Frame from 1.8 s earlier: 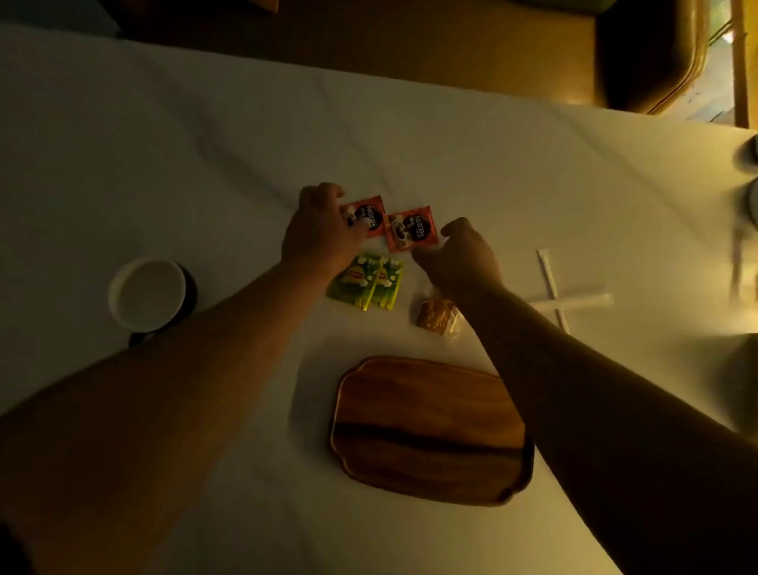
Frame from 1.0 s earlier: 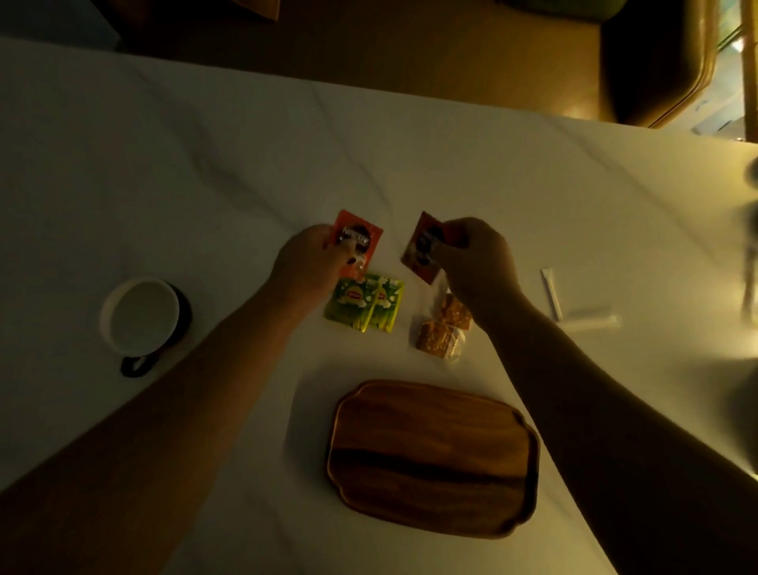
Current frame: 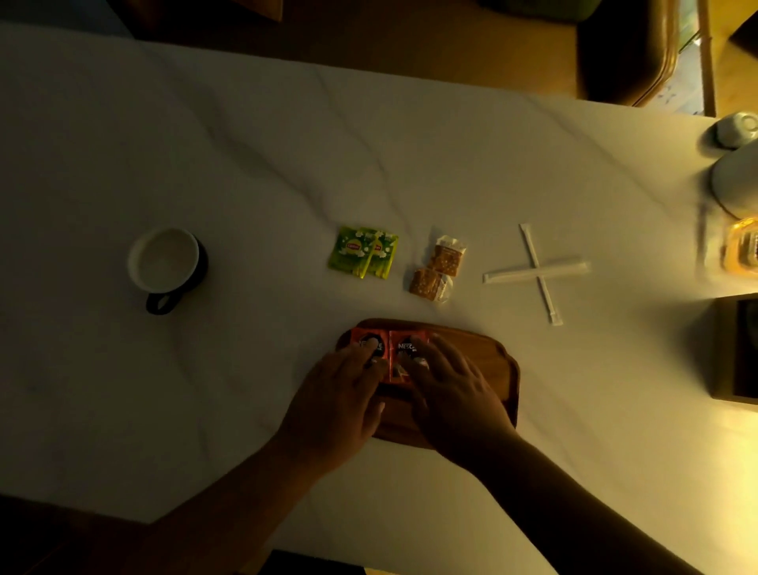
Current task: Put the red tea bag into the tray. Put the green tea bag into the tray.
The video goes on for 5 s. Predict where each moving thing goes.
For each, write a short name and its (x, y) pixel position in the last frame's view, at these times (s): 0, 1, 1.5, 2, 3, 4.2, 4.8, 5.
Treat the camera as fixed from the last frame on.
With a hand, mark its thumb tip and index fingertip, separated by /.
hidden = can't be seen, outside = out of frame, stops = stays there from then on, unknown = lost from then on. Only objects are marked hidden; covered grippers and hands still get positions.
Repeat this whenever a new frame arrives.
green Lipton tea bag: (352, 251) (352, 251) (352, 251) (350, 245) (372, 413) (369, 402) (376, 407) (376, 407)
green Lipton tea bag: (383, 254) (383, 254) (383, 254) (376, 248) (414, 417) (410, 406) (401, 412) (401, 412)
left hand: (378, 403)/(377, 363) (380, 395)/(386, 352) (363, 294)/(341, 274) (363, 254)/(331, 241) (367, 404)/(334, 410) (369, 454)/(374, 409) (383, 411)/(382, 359) (381, 405)/(381, 355)
right hand: (408, 399)/(403, 353) (404, 404)/(401, 354) (389, 300)/(401, 266) (370, 252)/(390, 228) (428, 407)/(435, 391) (418, 469)/(404, 423) (405, 420)/(401, 366) (403, 415)/(399, 363)

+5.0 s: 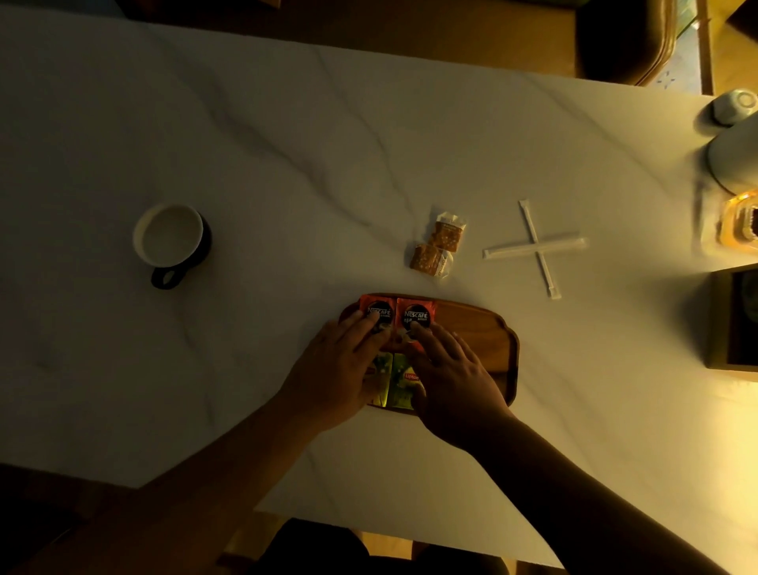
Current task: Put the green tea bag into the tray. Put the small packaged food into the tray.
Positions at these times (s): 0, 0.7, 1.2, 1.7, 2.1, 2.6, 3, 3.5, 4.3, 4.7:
clear-wrapped brown snack: (431, 261) (431, 261) (431, 257) (440, 257) (421, 244) (416, 339) (441, 372) (462, 393) (460, 375) (460, 375)
clear-wrapped brown snack: (448, 232) (448, 232) (447, 232) (443, 225) (482, 258) (451, 331) stops
left hand: (383, 374)/(383, 327) (371, 390)/(371, 370) (434, 259)/(417, 236) (438, 259)/(423, 239) (422, 254)/(411, 252) (406, 338)/(403, 344) (431, 368)/(429, 369) (444, 379)/(429, 382) (378, 402)/(381, 374) (367, 401)/(370, 370)
right hand: (405, 385)/(401, 334) (422, 420)/(408, 385) (447, 235)/(465, 243) (445, 223)/(452, 229) (485, 266)/(492, 255) (457, 329)/(460, 337) (454, 362)/(456, 373) (459, 388)/(466, 401) (416, 426)/(409, 384) (408, 423)/(402, 377)

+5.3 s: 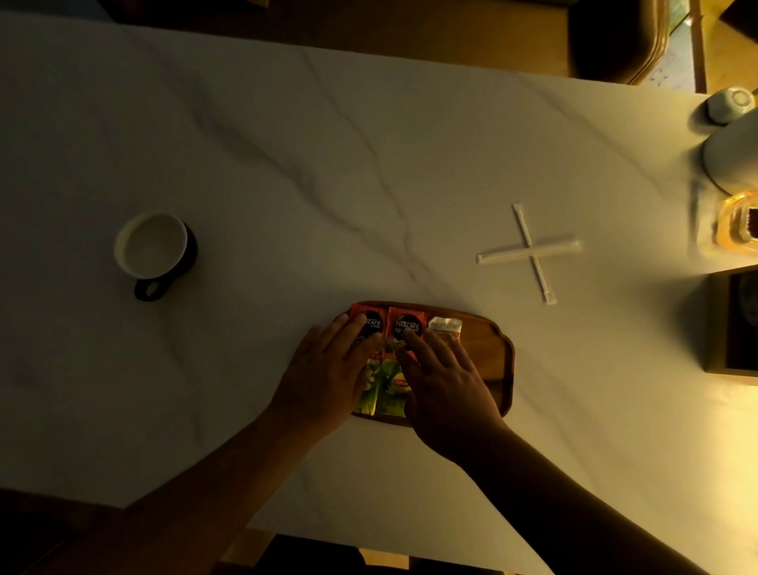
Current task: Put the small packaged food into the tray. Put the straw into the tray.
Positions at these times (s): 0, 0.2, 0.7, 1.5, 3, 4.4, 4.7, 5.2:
paper-wrapped straw: (529, 251) (529, 251) (529, 251) (529, 251) (478, 337) (474, 372) (477, 326) (477, 326)
paper-wrapped straw: (534, 254) (534, 254) (534, 254) (534, 254) (547, 330) (519, 387) (500, 349) (500, 349)
left hand: (363, 368)/(370, 334) (376, 366)/(380, 333) (433, 381)/(428, 354) (433, 393)/(429, 375) (478, 351)/(472, 364) (464, 408)/(464, 371) (411, 390)/(406, 349) (402, 392)/(399, 349)
right hand: (399, 398)/(397, 341) (411, 390)/(412, 337) (442, 392)/(440, 341) (447, 414)/(442, 382) (528, 366)/(529, 365) (480, 431)/(472, 378) (443, 394)/(438, 338) (432, 391)/(436, 340)

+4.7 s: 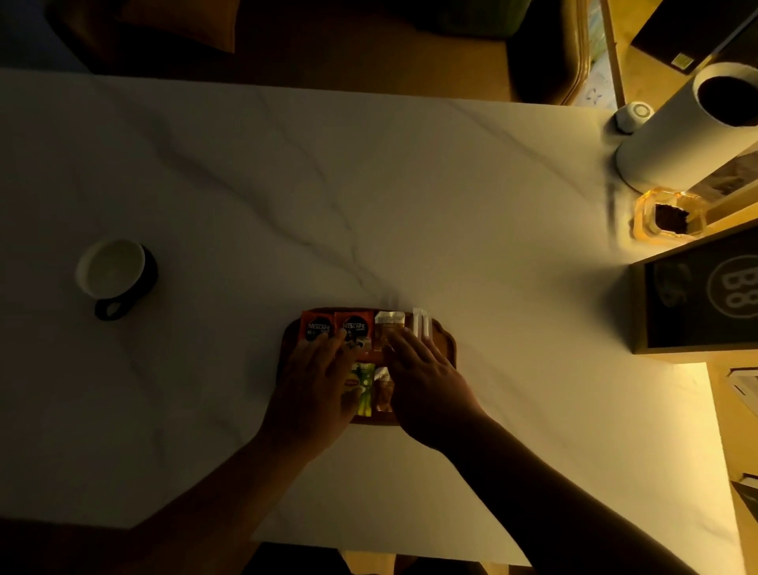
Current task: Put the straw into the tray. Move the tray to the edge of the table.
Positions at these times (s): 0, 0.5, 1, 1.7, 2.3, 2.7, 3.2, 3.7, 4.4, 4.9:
red Nescafe sachet: (316, 331) (317, 329) (320, 329) (315, 336) (359, 314) (484, 305) (591, 305) (601, 298) stops
red Nescafe sachet: (354, 332) (354, 332) (354, 332) (354, 332) (395, 326) (508, 337) (598, 343) (607, 335) stops
green Lipton tea bag: (306, 383) (306, 383) (306, 383) (306, 383) (335, 361) (439, 326) (541, 301) (554, 292) stops
green Lipton tea bag: (361, 389) (361, 389) (361, 389) (361, 389) (375, 375) (468, 364) (551, 342) (559, 329) stops
clear-wrapped brown snack: (384, 389) (384, 389) (384, 389) (384, 389) (413, 392) (486, 399) (545, 380) (552, 365) stops
clear-wrapped brown snack: (388, 328) (388, 328) (388, 328) (388, 328) (431, 339) (534, 370) (607, 382) (613, 371) stops
paper-wrapped straw: (417, 326) (417, 326) (417, 326) (417, 326) (444, 381) (525, 415) (582, 410) (585, 395) stops
paper-wrapped straw: (426, 326) (426, 326) (426, 326) (426, 326) (457, 382) (563, 430) (617, 427) (605, 410) (582, 409) (582, 409)
wooden tray: (367, 366) (367, 366) (367, 366) (366, 366) (399, 362) (492, 368) (572, 363) (581, 351) stops
left hand: (356, 387)/(351, 349) (349, 389)/(347, 350) (340, 381)/(334, 345) (280, 365)/(276, 353) (322, 318)/(320, 310) (452, 285)/(449, 275) (566, 269)/(563, 264) (583, 260)/(579, 261) (547, 275)/(528, 271) (334, 356)/(314, 313)
right hand: (387, 389)/(381, 336) (377, 386)/(380, 339) (373, 380)/(378, 337) (441, 361)/(454, 350) (482, 399)/(486, 393) (546, 451)/(547, 452) (584, 453)/(579, 458) (583, 436)/(576, 441) (595, 426)/(583, 441) (355, 346)/(357, 336)

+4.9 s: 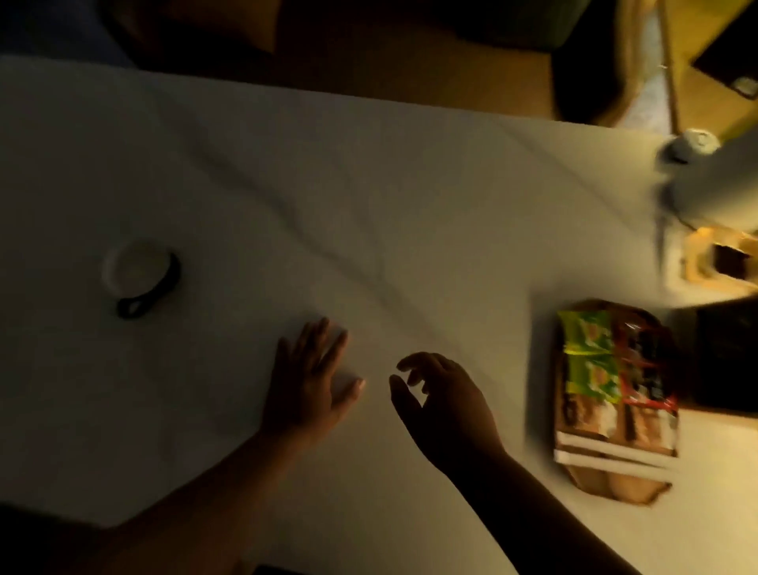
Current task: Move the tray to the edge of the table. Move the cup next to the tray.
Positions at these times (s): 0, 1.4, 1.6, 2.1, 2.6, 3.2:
dark cup with white interior: (140, 272) (291, 312) (448, 402) (663, 570) (644, 550) (640, 551)
left hand: (347, 379)/(331, 330) (255, 403)/(239, 354) (372, 423)/(369, 363) (529, 447)/(532, 383) (526, 442)/(531, 379) (525, 443)/(532, 380)
right hand: (372, 378)/(375, 365) (283, 366)/(268, 370) (411, 445)/(398, 435) (592, 556)/(577, 538) (577, 538)/(565, 526) (573, 529)/(565, 524)

